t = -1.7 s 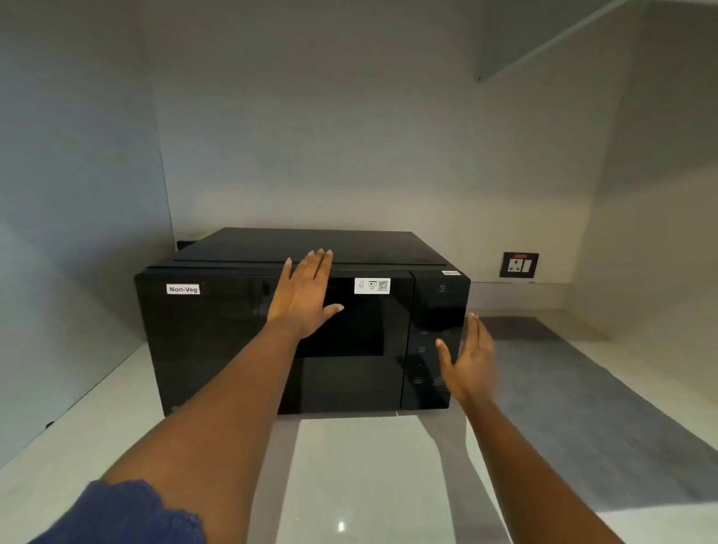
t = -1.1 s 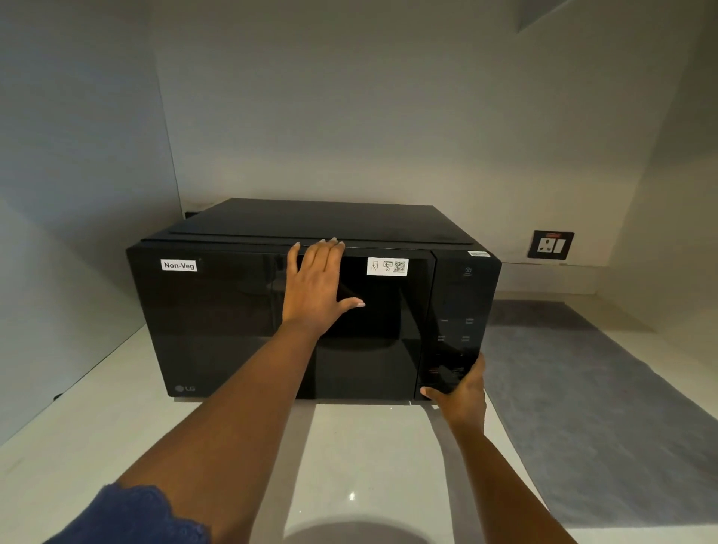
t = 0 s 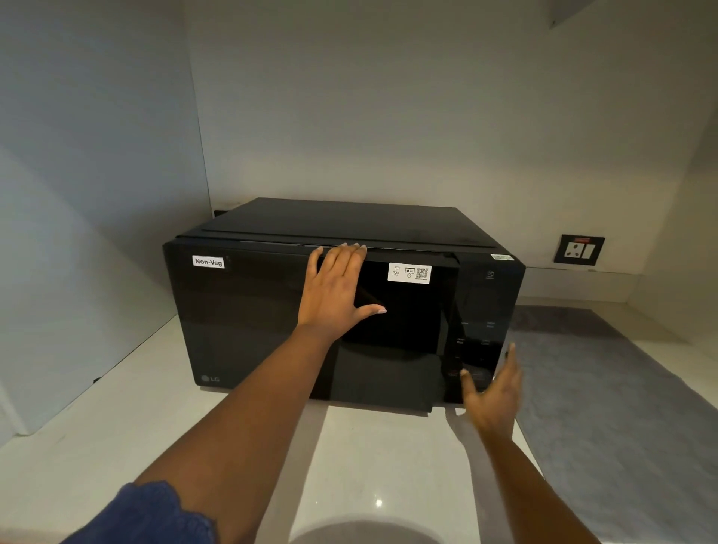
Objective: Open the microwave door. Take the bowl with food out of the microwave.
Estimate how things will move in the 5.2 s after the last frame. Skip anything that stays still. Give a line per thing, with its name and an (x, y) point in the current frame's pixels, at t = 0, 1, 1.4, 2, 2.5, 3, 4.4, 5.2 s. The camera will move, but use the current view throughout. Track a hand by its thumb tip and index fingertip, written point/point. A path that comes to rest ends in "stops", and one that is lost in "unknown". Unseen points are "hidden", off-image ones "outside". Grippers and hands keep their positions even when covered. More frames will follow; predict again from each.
black microwave door: (310, 328) (304, 340) (303, 382) (175, 477) (62, 481) (68, 456) (139, 361) (139, 361)
left hand: (387, 303)/(360, 242) (369, 281)/(348, 253) (322, 253)/(314, 280) (172, 298)/(181, 289) (64, 346)/(94, 303) (175, 236)/(145, 270) (295, 293)/(298, 295) (300, 295)/(301, 293)
right hand: (461, 370)/(508, 345) (404, 282)/(410, 256) (390, 310)/(380, 299) (220, 395)/(145, 399) (68, 441)/outside (38, 428)/outside (348, 289)/(349, 297) (340, 294)/(339, 291)

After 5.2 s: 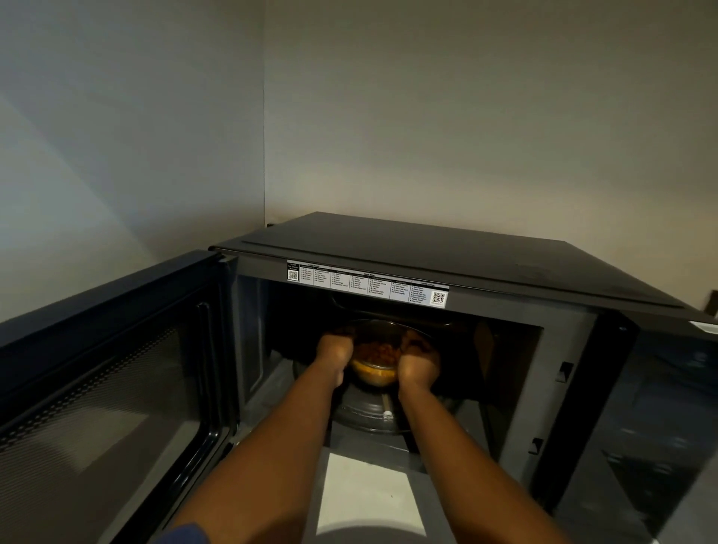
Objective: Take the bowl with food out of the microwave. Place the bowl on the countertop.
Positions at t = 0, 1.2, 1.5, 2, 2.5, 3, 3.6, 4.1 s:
glass bowl of orange food: (377, 356) outside outside hidden outside outside hidden hidden
left hand: (354, 337)/(354, 333) (518, 472)/(514, 456) outside/(636, 530) outside outside outside outside (396, 345)/(412, 337)
right hand: (405, 342)/(403, 337) (680, 534)/(652, 502) outside outside outside outside outside (511, 429)/(476, 395)

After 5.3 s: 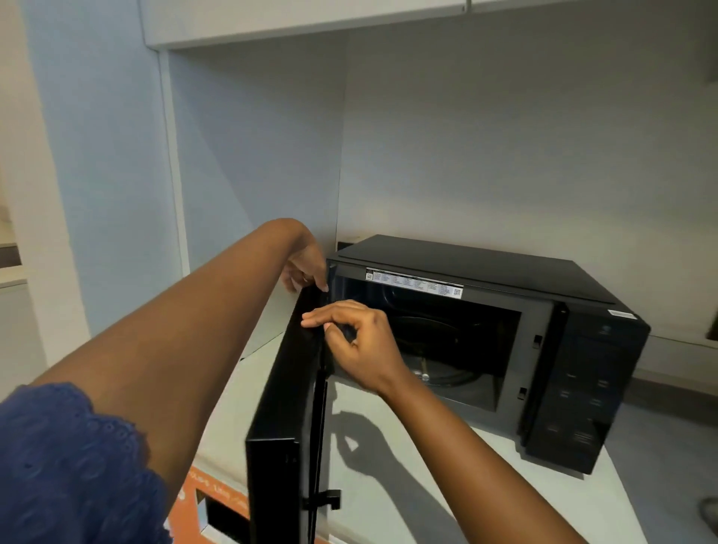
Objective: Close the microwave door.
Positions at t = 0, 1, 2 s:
black microwave door: (294, 415) (405, 365) (407, 358)
left hand: (322, 290)/(315, 280) (458, 276)/(449, 254) (478, 317)/(459, 275)
right hand: (328, 323)/(303, 320) (475, 340)/(479, 274) (483, 326)/(494, 281)

